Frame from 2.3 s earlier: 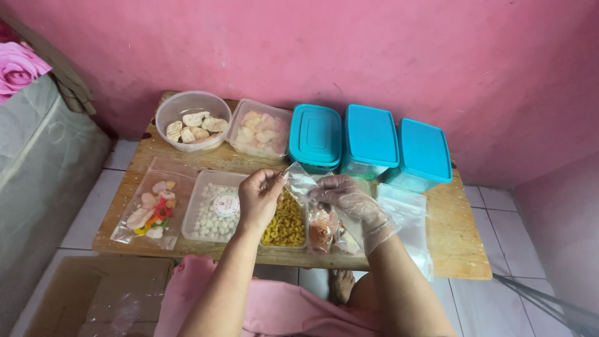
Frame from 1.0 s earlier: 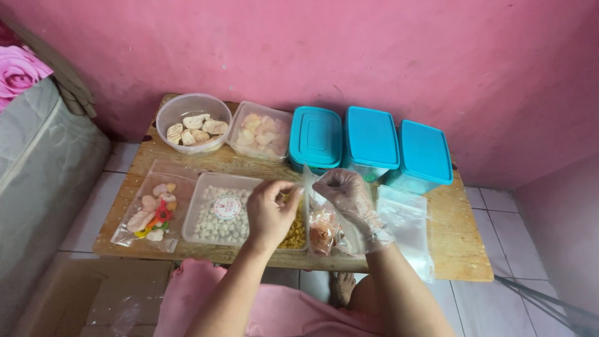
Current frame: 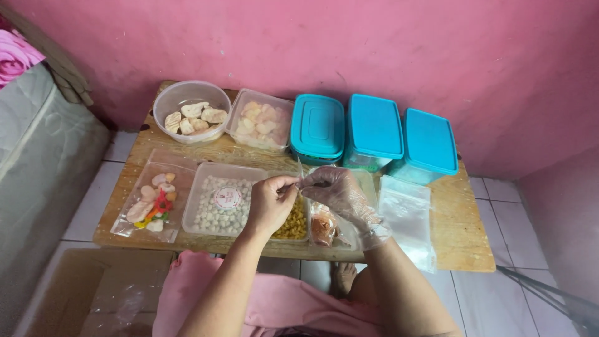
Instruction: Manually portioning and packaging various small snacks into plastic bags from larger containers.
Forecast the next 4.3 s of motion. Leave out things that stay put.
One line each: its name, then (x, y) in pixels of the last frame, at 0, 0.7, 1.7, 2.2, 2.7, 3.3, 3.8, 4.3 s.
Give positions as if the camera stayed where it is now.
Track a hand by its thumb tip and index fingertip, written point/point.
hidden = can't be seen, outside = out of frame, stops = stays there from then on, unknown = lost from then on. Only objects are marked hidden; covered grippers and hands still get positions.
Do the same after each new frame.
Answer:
small clear plastic bag: (301, 178) (302, 183) (297, 187) (290, 186) (290, 193) (287, 192) (297, 197) (290, 202)
left hand: (295, 188)/(300, 183) (299, 186)/(297, 189) (294, 187)/(287, 199) (289, 189)/(285, 201) (295, 208)/(284, 168) (292, 209)/(285, 191) (293, 218)/(298, 180) (289, 213)/(291, 196)
right hand: (303, 196)/(303, 184) (304, 187)/(302, 190) (302, 185)/(298, 186) (300, 190)/(289, 186) (295, 201)/(293, 200) (287, 200)/(283, 199) (296, 213)/(285, 204) (288, 217)/(283, 218)

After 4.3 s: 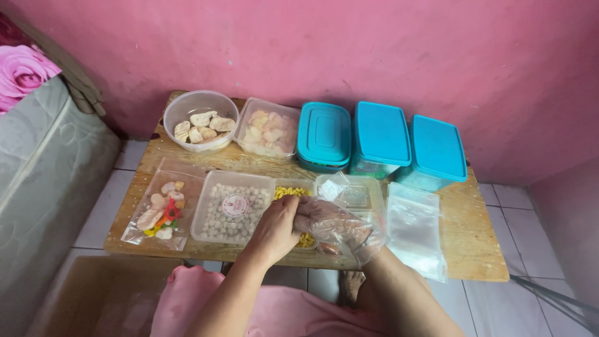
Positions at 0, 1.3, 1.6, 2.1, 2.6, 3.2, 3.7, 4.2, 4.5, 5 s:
small clear plastic bag: (298, 210) (260, 203) (269, 207) (292, 205) (294, 204) (289, 203) (278, 196) (287, 201) (280, 200) (286, 202)
left hand: (297, 221)/(299, 204) (265, 207)/(260, 204) (274, 211)/(267, 209) (293, 211)/(289, 207) (299, 212)/(294, 208) (295, 205)/(290, 202) (284, 196)/(280, 194) (294, 204)/(290, 199) (290, 202)/(285, 195) (290, 211)/(285, 206)
right hand: (295, 225)/(291, 226) (281, 219)/(279, 199) (284, 198)/(286, 205) (308, 193)/(304, 184) (301, 203)/(291, 194) (296, 203)/(290, 197) (291, 196)/(291, 192) (303, 188)/(301, 183) (280, 208)/(287, 205) (295, 195)/(291, 187)

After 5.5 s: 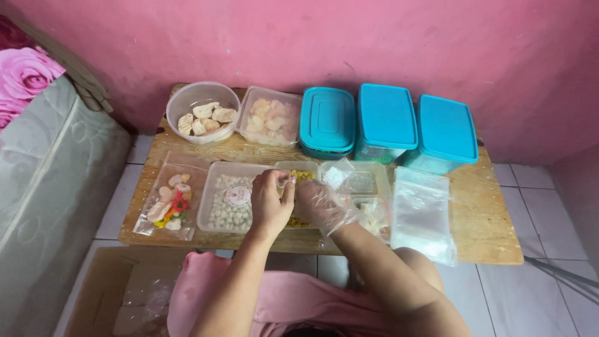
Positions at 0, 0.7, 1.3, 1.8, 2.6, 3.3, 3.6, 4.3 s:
left hand: (294, 185)/(288, 180) (292, 194)/(283, 189) (287, 174)/(283, 174) (286, 186)/(280, 182) (292, 191)/(286, 189) (283, 177)/(277, 178) (286, 181)/(278, 181) (293, 189)/(285, 188)
right hand: (295, 197)/(300, 196) (294, 180)/(298, 176) (297, 199)/(299, 197) (296, 182)/(294, 176) (296, 177)/(293, 171) (298, 204)/(299, 204) (300, 202)/(300, 202) (295, 175)/(292, 171)

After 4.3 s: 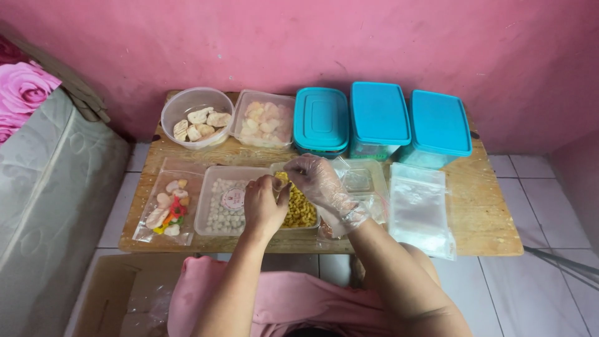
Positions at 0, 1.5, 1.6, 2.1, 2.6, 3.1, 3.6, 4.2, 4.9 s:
small clear plastic bag: (279, 185) (281, 189) (282, 191) (284, 190) (282, 189) (263, 184) (263, 185) (281, 189) (274, 189)
left hand: (288, 188)/(279, 188) (286, 194)/(278, 192) (289, 195)/(280, 194) (293, 196)/(282, 195) (289, 194)/(281, 194) (271, 177)/(266, 179) (272, 178)/(266, 180) (289, 196)/(280, 191) (284, 188)/(273, 188)
right hand: (288, 175)/(285, 171) (285, 180)/(286, 178) (284, 185)/(283, 180) (286, 187)/(283, 179) (284, 182)/(281, 177) (290, 198)/(297, 197) (295, 204)/(293, 203) (288, 186)/(288, 184) (303, 203)/(306, 203)

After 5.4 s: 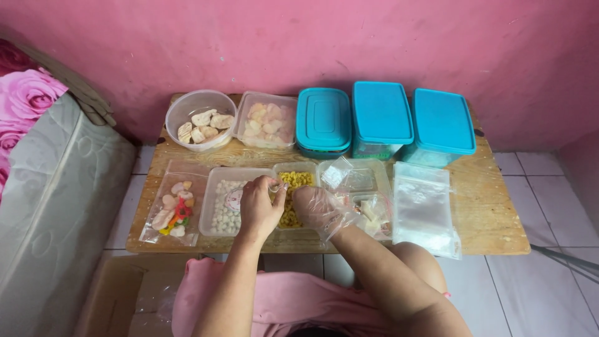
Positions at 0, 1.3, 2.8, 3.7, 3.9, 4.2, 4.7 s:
small clear plastic bag: (276, 188) (280, 189) (286, 192) (271, 189) (274, 190) (283, 193) (291, 195)
left hand: (285, 189)/(275, 188) (288, 191)/(280, 188) (294, 197)/(284, 194) (282, 190)/(273, 188) (281, 192)/(272, 189) (289, 196)/(280, 193) (298, 203)/(289, 198)
right hand: (304, 201)/(305, 203) (309, 196)/(308, 193) (296, 186)/(290, 180) (298, 203)/(296, 202) (300, 197)/(299, 199) (300, 189)/(296, 184) (300, 197)/(291, 193)

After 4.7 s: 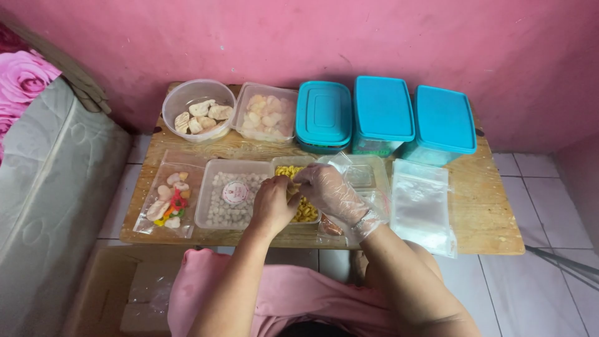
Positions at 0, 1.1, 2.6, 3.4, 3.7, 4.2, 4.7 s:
right hand: (302, 190)/(293, 186) (292, 190)/(286, 184) (307, 182)/(306, 178) (309, 180)/(308, 177) stops

